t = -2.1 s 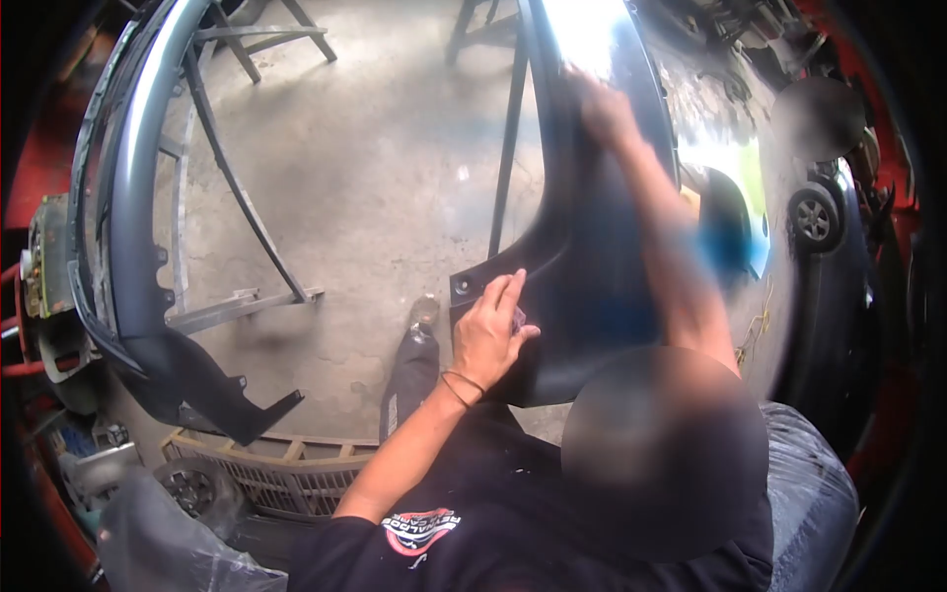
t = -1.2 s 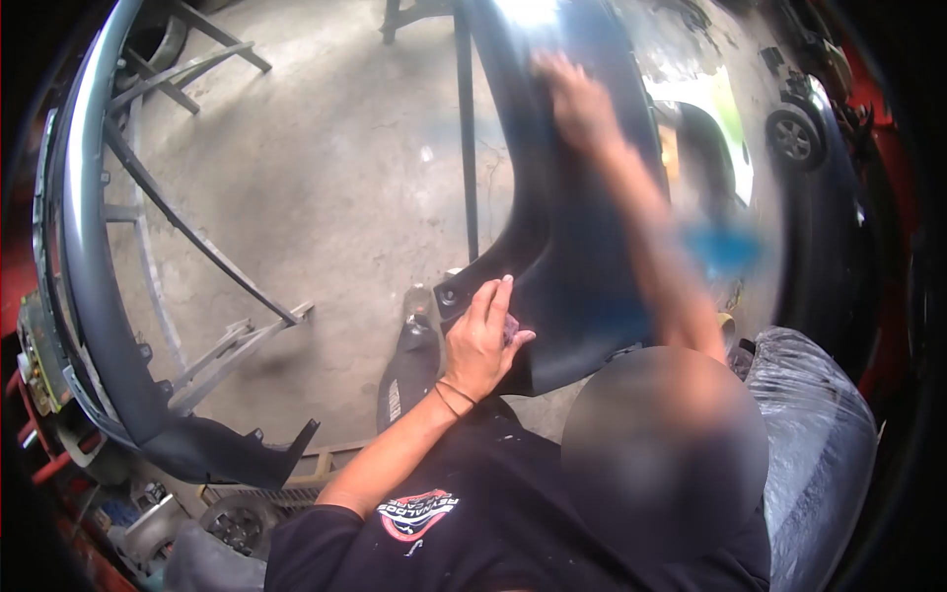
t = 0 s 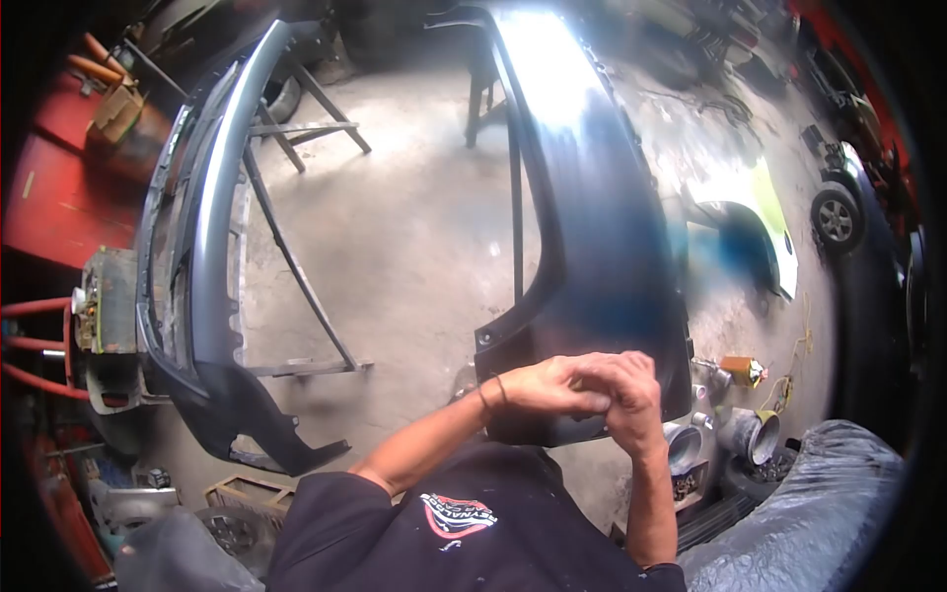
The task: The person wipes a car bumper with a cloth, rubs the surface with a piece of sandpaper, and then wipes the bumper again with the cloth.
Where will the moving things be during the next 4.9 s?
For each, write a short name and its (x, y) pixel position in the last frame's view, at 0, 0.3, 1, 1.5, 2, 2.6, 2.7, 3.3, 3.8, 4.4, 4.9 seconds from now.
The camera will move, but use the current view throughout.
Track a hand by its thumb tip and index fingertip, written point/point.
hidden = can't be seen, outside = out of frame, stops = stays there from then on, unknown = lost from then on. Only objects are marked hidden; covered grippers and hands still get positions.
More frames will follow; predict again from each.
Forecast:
crumpled pink cloth: hidden hidden (697, 372) (682, 353) (680, 352) (680, 361) (681, 359) (688, 361) (685, 367) (690, 429) (665, 514)
small gray piece of sandpaper: (664, 380) (688, 439) (657, 391) (638, 362) (636, 358) hidden hidden hidden hidden hidden hidden
left hand: (602, 404)/(614, 383) (696, 439)/(703, 411) (663, 340)/(662, 300) (643, 394)/(655, 352) (639, 393)/(655, 352) (653, 367)/(658, 324) (657, 347)/(664, 304) (664, 282)/(661, 242) (664, 239)/(659, 206) (690, 345)/(685, 307) (656, 240)/(642, 211)
right hand: (607, 380)/(595, 366) (700, 426)/(679, 398) (683, 370)/(690, 360) (676, 343)/(677, 335) (675, 342)/(676, 336) (672, 351)/(684, 343) (671, 352)/(683, 344) (676, 351)/(687, 344) (681, 361)/(683, 348) (686, 434)/(679, 422) (670, 501)/(667, 502)

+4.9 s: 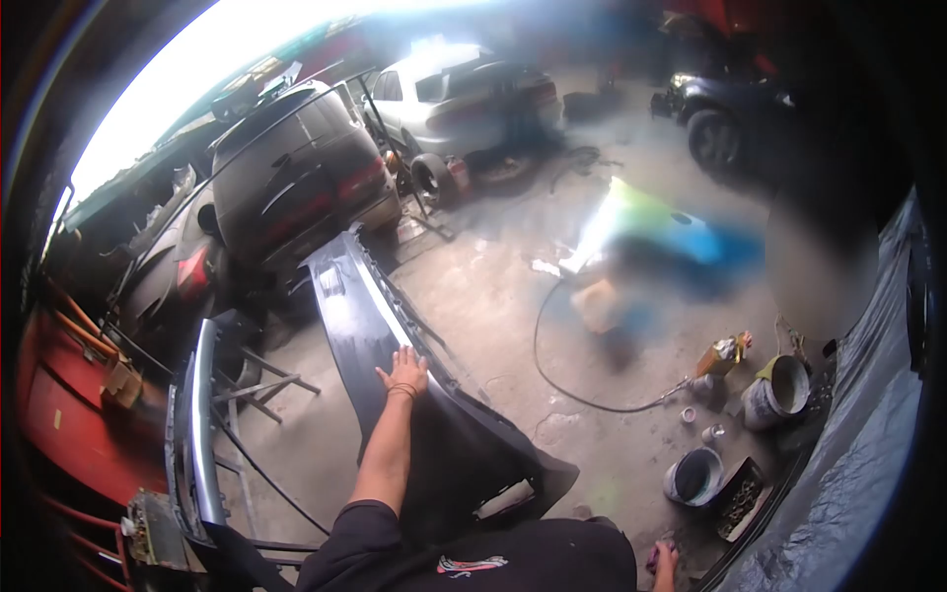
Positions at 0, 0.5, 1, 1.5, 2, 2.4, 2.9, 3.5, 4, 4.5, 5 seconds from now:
crumpled pink cloth: (660, 556) (654, 527) (645, 492) (636, 520) (624, 549) (465, 432) (412, 450) (411, 447) (411, 449) (407, 441) (410, 440)
small gray piece of sandpaper: hidden hidden (439, 389) (437, 393) hidden hidden hidden hidden hidden (343, 337) (345, 343)
left hand: (423, 364)/(410, 351) (427, 361)/(411, 348) (447, 394)/(429, 375) (443, 404)/(428, 382) (434, 427)/(412, 404) (428, 457)/(406, 436) (366, 370)/(353, 357) (353, 350)/(349, 335) (370, 476)/(372, 450) (344, 340)/(346, 325) (322, 268)/(320, 260)
right hand: (656, 542)/(657, 544) (664, 518)/(669, 522) (638, 484)/(644, 482) (630, 563)/(639, 566) (620, 534)/(623, 533) (451, 439)/(456, 421) (409, 449)/(405, 434) (406, 443)/(411, 431) (404, 444)/(410, 432) (404, 436)/(415, 432) (408, 433)/(421, 432)

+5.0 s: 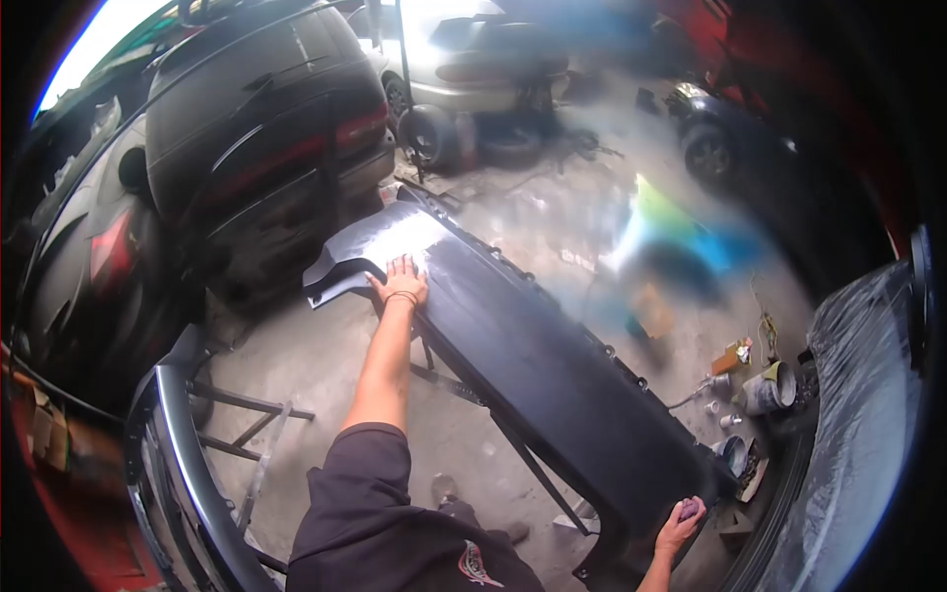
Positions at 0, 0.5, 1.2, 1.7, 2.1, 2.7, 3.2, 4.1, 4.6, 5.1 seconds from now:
crumpled pink cloth: (688, 509) (687, 511) (675, 495) (676, 497) (676, 497) (677, 499) (678, 499) (678, 500) (677, 502) (673, 492)
small gray piece of sandpaper: (573, 426) (592, 438) hidden hidden hidden hidden hidden hidden hidden hidden
left hand: (421, 273)/(406, 255) (601, 468)/(610, 436) (397, 207)/(391, 204) (495, 284)/(483, 254) (470, 254)/(453, 233) (456, 249)/(441, 229) (373, 235)/(359, 228) (429, 253)/(421, 230) (422, 210)/(419, 205) (578, 344)/(577, 320)
right hand: (683, 504)/(697, 497) (681, 504)/(695, 501) (671, 481)/(686, 491) stops

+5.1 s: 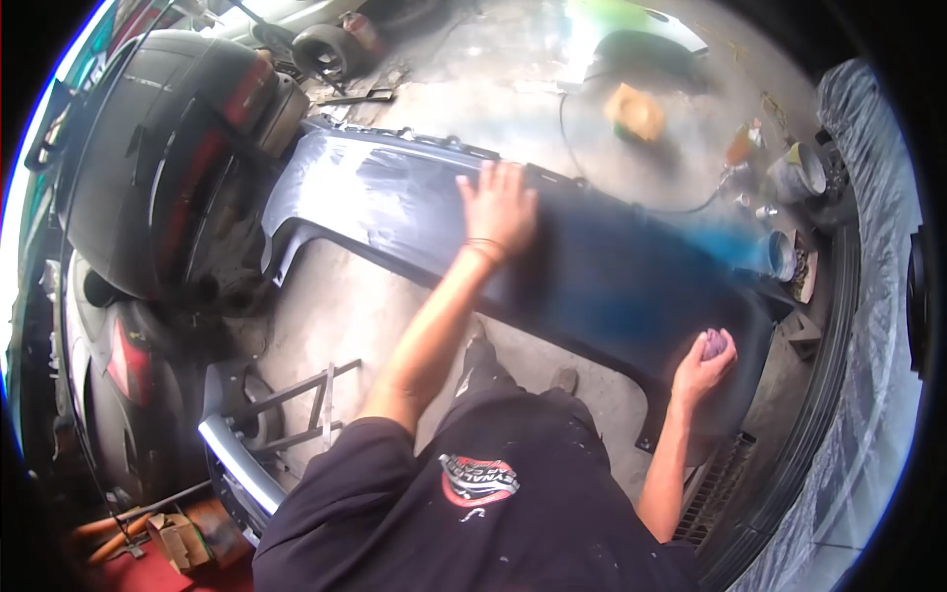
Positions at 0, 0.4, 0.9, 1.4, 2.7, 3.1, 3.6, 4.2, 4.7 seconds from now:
crumpled pink cloth: (713, 345) (714, 351) (714, 343) (714, 347) (747, 403) (744, 405) (743, 403) (676, 340) (696, 317)
small gray piece of sandpaper: hidden hidden hidden hidden hidden (592, 333) (630, 339) hidden hidden
left hand: (530, 196)/(517, 168) (683, 297)/(684, 258) (368, 167)/(358, 158) (417, 195)/(414, 166) (567, 315)/(569, 280) (596, 353)/(593, 312) (626, 358)/(628, 314) (295, 187)/(286, 183) (332, 192)/(317, 179)
right hand: (705, 336)/(725, 332) (707, 343)/(727, 336) (705, 333)/(723, 331) (716, 337)/(727, 339) (744, 391)/(753, 391) (744, 393)/(751, 391) (743, 391)/(749, 390) (670, 327)/(690, 327) (688, 303)/(708, 296)

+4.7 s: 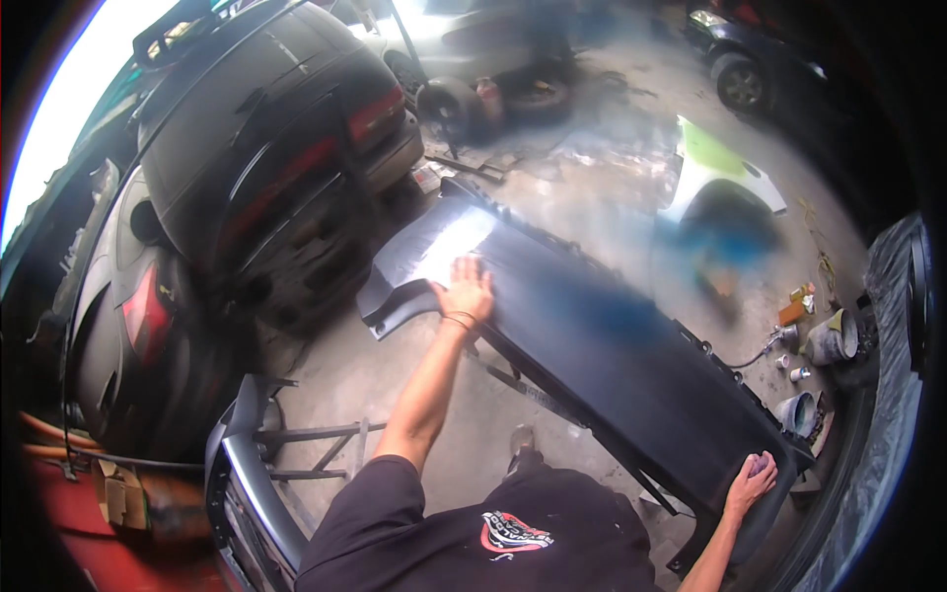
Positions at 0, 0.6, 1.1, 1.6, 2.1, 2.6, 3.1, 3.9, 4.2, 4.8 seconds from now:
crumpled pink cloth: (756, 468) (769, 497) (772, 499) (770, 497) (771, 499) (761, 494) (754, 497) (675, 440) (626, 379) (530, 272)
small gray piece of sandpaper: hidden (730, 474) (530, 265) (616, 329) (699, 399) (753, 459) (762, 477) (736, 454) (627, 347) (580, 294)
left hand: (491, 277)/(474, 255) (723, 495)/(739, 463) (566, 284)/(543, 259) (483, 204)/(461, 200) (704, 421)/(705, 381) (751, 462)/(754, 445) (732, 512)/(770, 485) (689, 448)/(691, 437) (717, 388)/(709, 377) (541, 272)/(531, 260)
right hand: (754, 457)/(768, 453) (765, 490)/(777, 482) (771, 490)/(780, 487) (768, 489)/(778, 488) (770, 488)/(778, 489) (758, 498)/(765, 479) (770, 477)/(761, 467) (710, 447)/(713, 426) (626, 369)/(623, 347) (557, 309)/(548, 289)

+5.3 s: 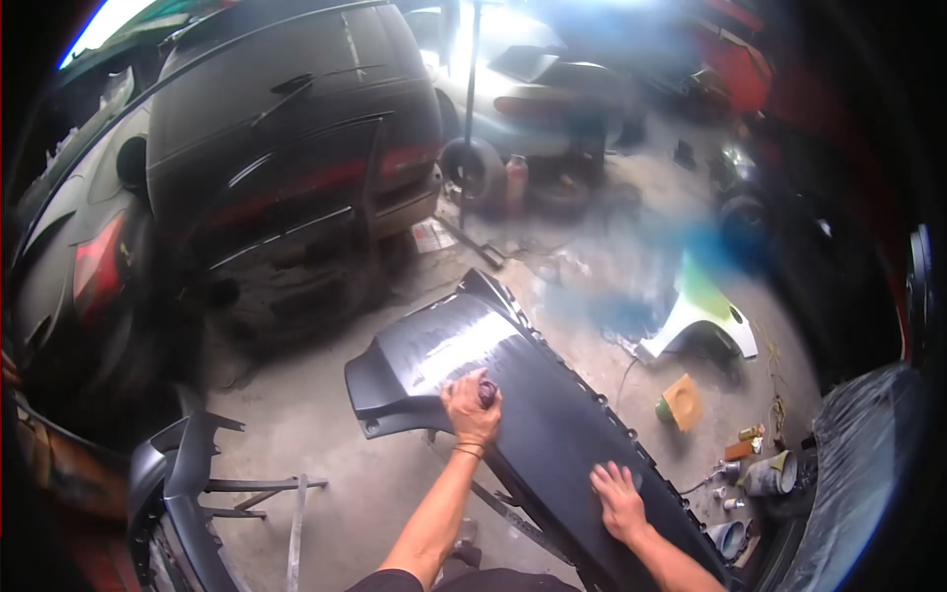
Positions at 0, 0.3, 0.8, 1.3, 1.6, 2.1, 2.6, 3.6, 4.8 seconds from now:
crumpled pink cloth: (485, 391) (487, 390) (486, 392) (483, 391) (483, 391) (472, 385) (380, 369) (375, 372) (372, 374)
small gray piece of sandpaper: (627, 480) (515, 346) (624, 488) (555, 433) (615, 520) (605, 510) (533, 423) (469, 337) (415, 371)
left hand: (496, 392)/(484, 371) (496, 395)/(484, 372) (491, 394)/(483, 373) (491, 391)/(478, 369) (491, 392)/(478, 371) (485, 384)/(475, 369) (382, 357)/(373, 352) (374, 360)/(375, 353) (367, 358)/(375, 354)
right hand: (602, 492)/(593, 474) (498, 361)/(488, 348) (601, 497)/(591, 481) (539, 451)/(524, 436) (593, 530)/(582, 516) (599, 528)/(583, 515) (509, 438)/(494, 426) (454, 348)/(446, 337) (421, 369)/(407, 357)

